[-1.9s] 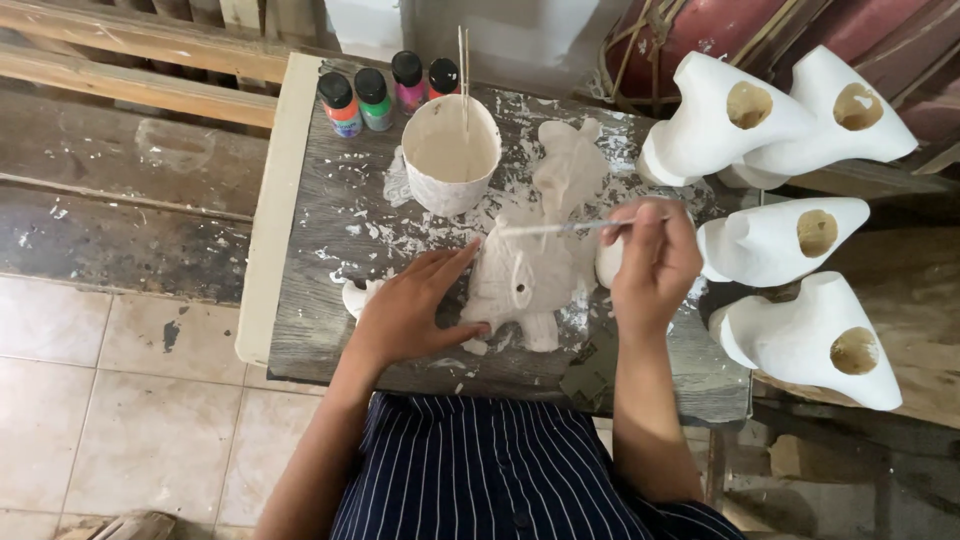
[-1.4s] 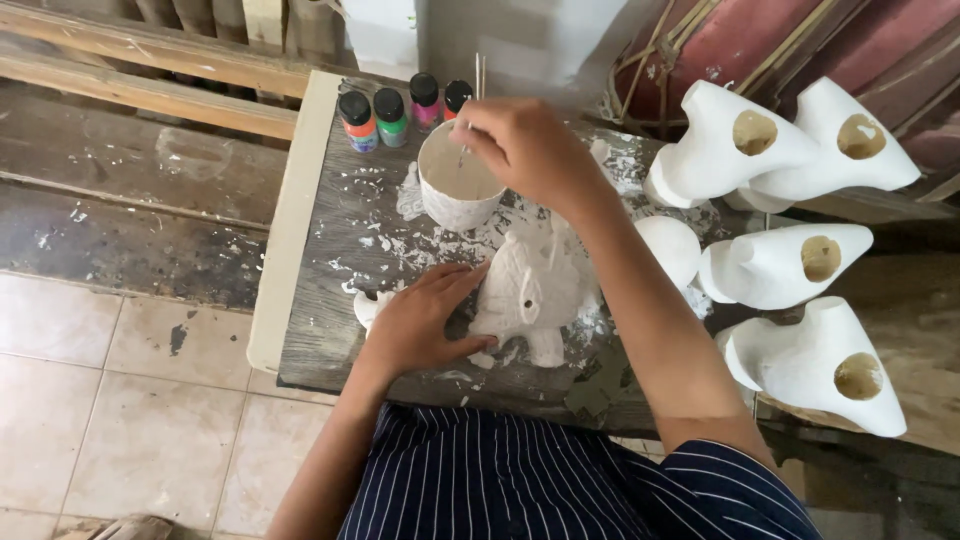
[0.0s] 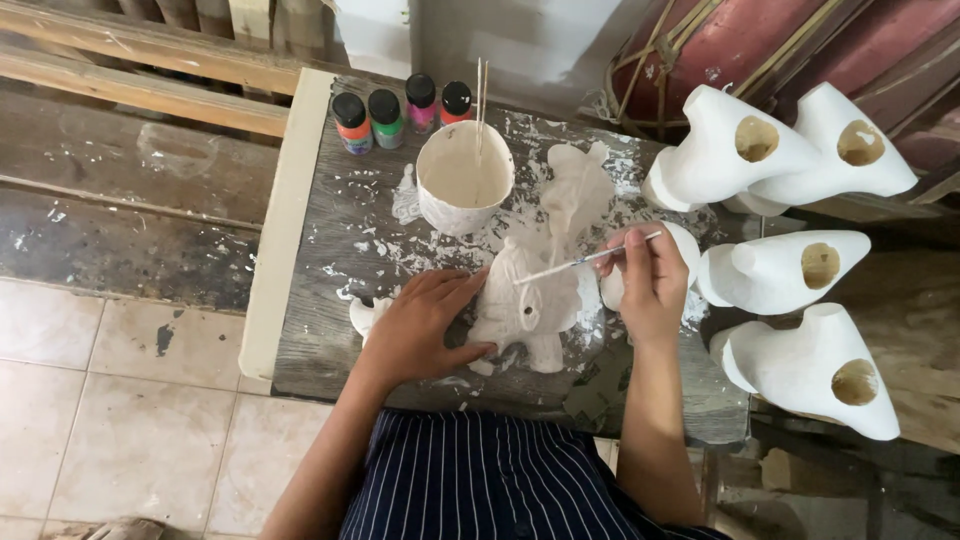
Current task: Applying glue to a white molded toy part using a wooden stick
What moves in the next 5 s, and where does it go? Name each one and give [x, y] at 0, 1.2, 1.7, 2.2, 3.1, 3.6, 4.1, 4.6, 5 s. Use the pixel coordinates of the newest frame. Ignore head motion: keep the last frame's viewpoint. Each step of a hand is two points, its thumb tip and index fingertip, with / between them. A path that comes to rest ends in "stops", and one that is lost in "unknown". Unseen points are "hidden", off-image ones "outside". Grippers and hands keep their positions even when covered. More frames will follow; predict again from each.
thin white glue brush: [588, 258] [573, 271] [573, 256] [585, 256] [592, 242] [584, 237] [573, 240] [568, 253] [567, 275]
right hand: [638, 232]/[615, 247] [617, 241]/[595, 256] [615, 241]/[589, 253] [631, 239]/[604, 250] [640, 219]/[615, 235] [632, 217]/[607, 232] [619, 219]/[593, 236] [608, 228]/[585, 247] [607, 243]/[583, 265]

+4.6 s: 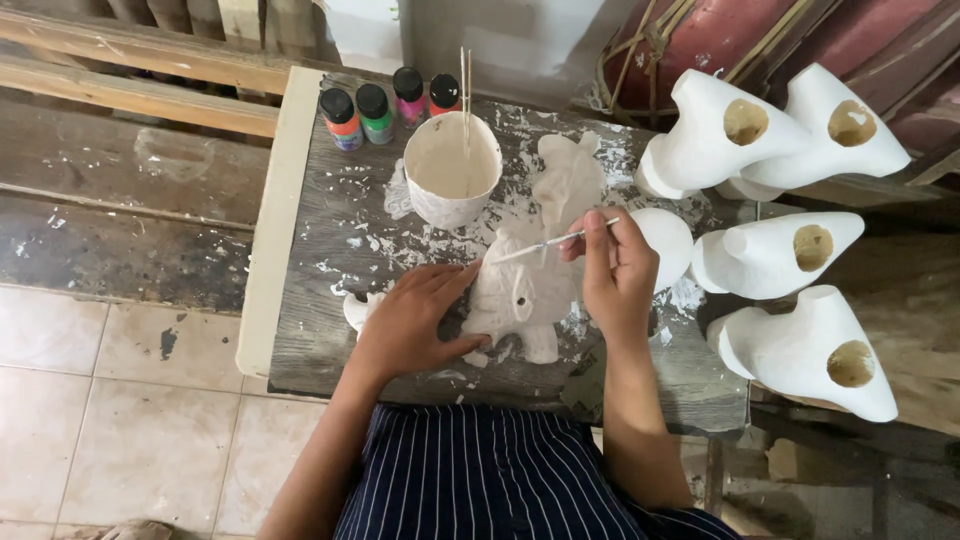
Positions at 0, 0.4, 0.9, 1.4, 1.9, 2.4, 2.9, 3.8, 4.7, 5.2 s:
thin white glue brush: [557, 241] [556, 263] [571, 272] [576, 265] [585, 242] [586, 231] [586, 227] [577, 241] [567, 228] [548, 251]
right hand: [595, 215]/[573, 235] [595, 230]/[572, 253] [618, 238]/[593, 258] [623, 232]/[598, 254] [633, 219]/[606, 235] [639, 207]/[612, 227] [641, 204]/[612, 220] [623, 204]/[598, 226] [610, 203]/[582, 223] [590, 220]/[566, 241]

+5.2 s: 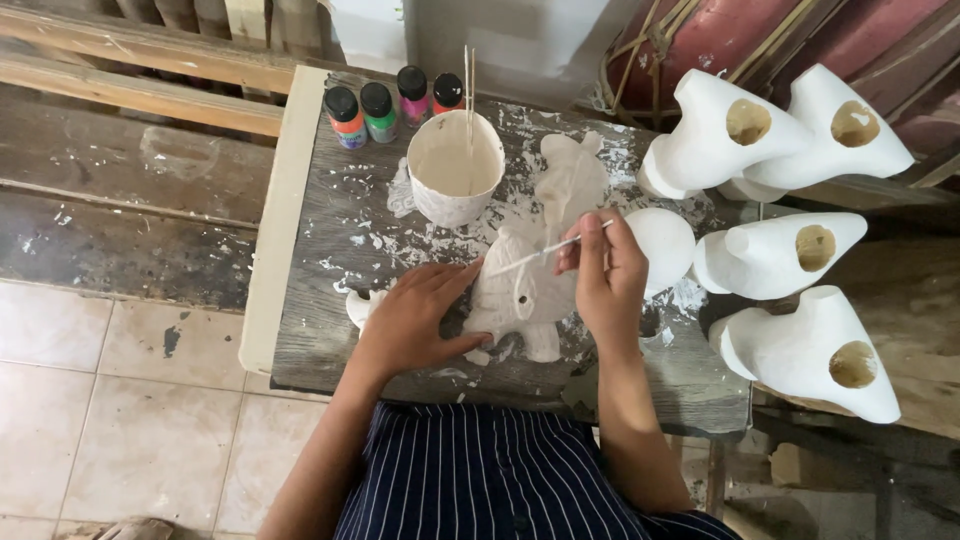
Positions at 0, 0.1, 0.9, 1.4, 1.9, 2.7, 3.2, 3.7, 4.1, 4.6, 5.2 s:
thin white glue brush: [550, 249] [548, 263] [583, 268] [576, 279] [566, 279] [558, 280] [582, 271] [587, 265] [598, 239] [592, 225] [607, 232]
right hand: [592, 219]/[568, 240] [583, 226]/[562, 252] [637, 233]/[610, 257] [623, 243]/[597, 263] [613, 244]/[592, 265] [599, 243]/[580, 265] [628, 235]/[608, 258] [640, 227]/[617, 250] [659, 216]/[630, 235] [651, 200]/[622, 218] [670, 203]/[635, 221]

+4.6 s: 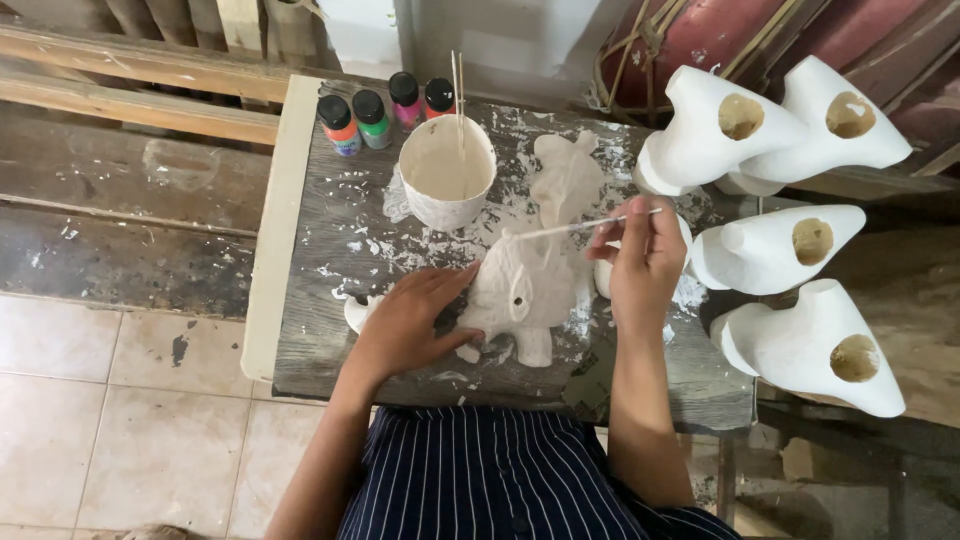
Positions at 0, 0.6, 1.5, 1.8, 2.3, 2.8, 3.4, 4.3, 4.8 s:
thin white glue brush: [585, 225] [600, 231] [495, 151] [461, 142] [444, 160] [602, 205] [606, 311] [604, 327] [601, 324]
left hand: [473, 337]/[475, 267] [474, 337]/[475, 268] [471, 323]/[474, 269] [500, 350]/[479, 258] [501, 331]/[481, 257] [492, 335]/[452, 260] [489, 338]/[438, 258] stops
right hand: [642, 199]/[614, 218] [661, 200]/[628, 220] [498, 135]/[500, 150] [454, 147]/[477, 166] [447, 168]/[462, 179] [680, 211]/[649, 203] [669, 326]/[638, 316] [669, 339]/[643, 337] [668, 329]/[638, 328]

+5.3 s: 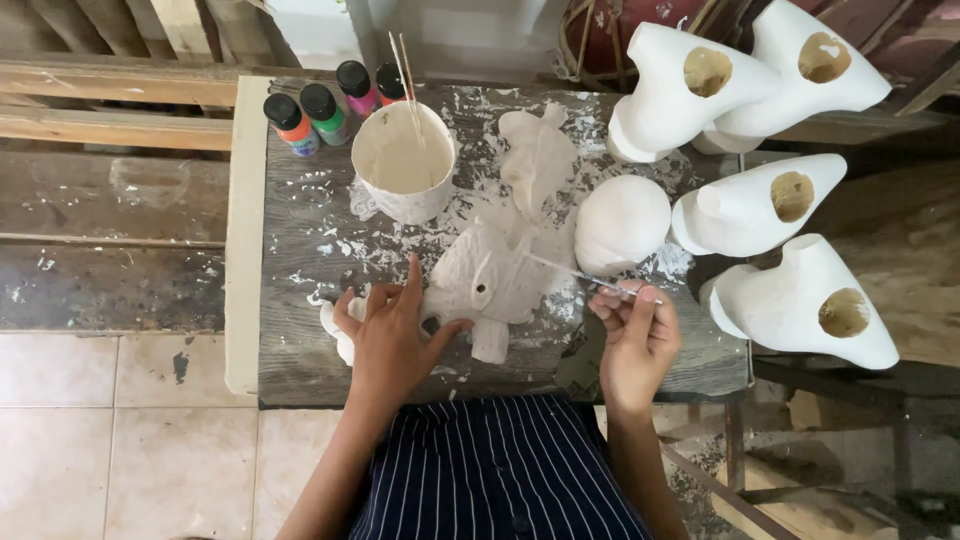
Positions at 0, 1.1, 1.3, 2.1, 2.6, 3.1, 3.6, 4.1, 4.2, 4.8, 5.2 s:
thin white glue brush: [594, 279] [576, 301] [587, 291] [593, 292] [589, 282] [573, 297] [583, 278] [579, 280] [567, 302] [578, 294] [583, 277]
right hand: [654, 295]/[626, 288] [641, 295]/[611, 297] [647, 295]/[616, 291] [656, 303]/[626, 298] [650, 297]/[619, 289] [639, 294]/[608, 297] [640, 286]/[611, 282] [639, 289]/[609, 285] [633, 290]/[600, 296] [643, 292]/[614, 294] [644, 285]/[614, 281]

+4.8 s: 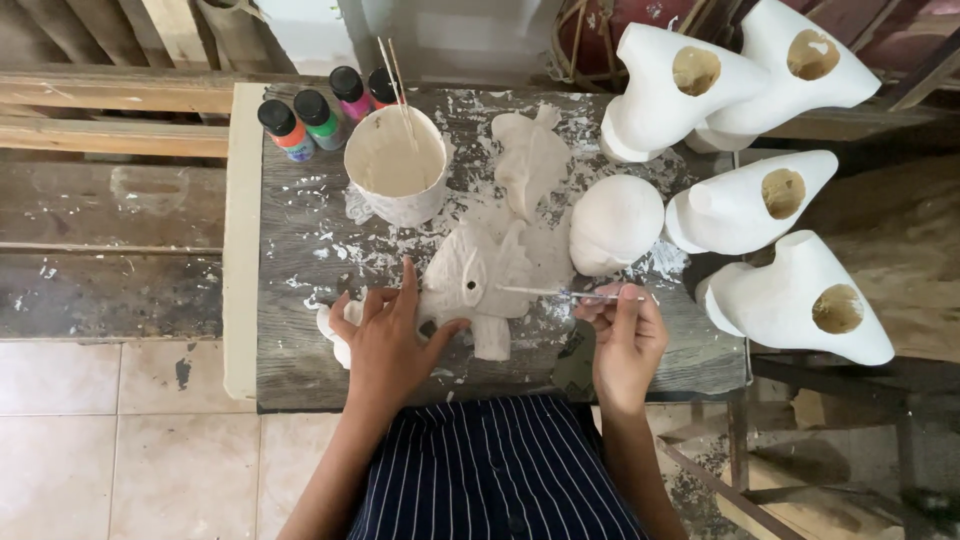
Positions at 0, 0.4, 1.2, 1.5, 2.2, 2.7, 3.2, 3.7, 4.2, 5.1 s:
thin white glue brush: [571, 294] [576, 278] [569, 273] [580, 274] [575, 303] [578, 313] [584, 317] [593, 319] [598, 316] [593, 288]
right hand: [636, 291]/[607, 293] [637, 284]/[607, 281] [632, 279]/[604, 278] [642, 286]/[612, 282] [642, 297]/[608, 302] [644, 304]/[612, 311] [651, 306]/[617, 314] [658, 310]/[626, 319] [665, 310]/[633, 316] [656, 291]/[626, 295]

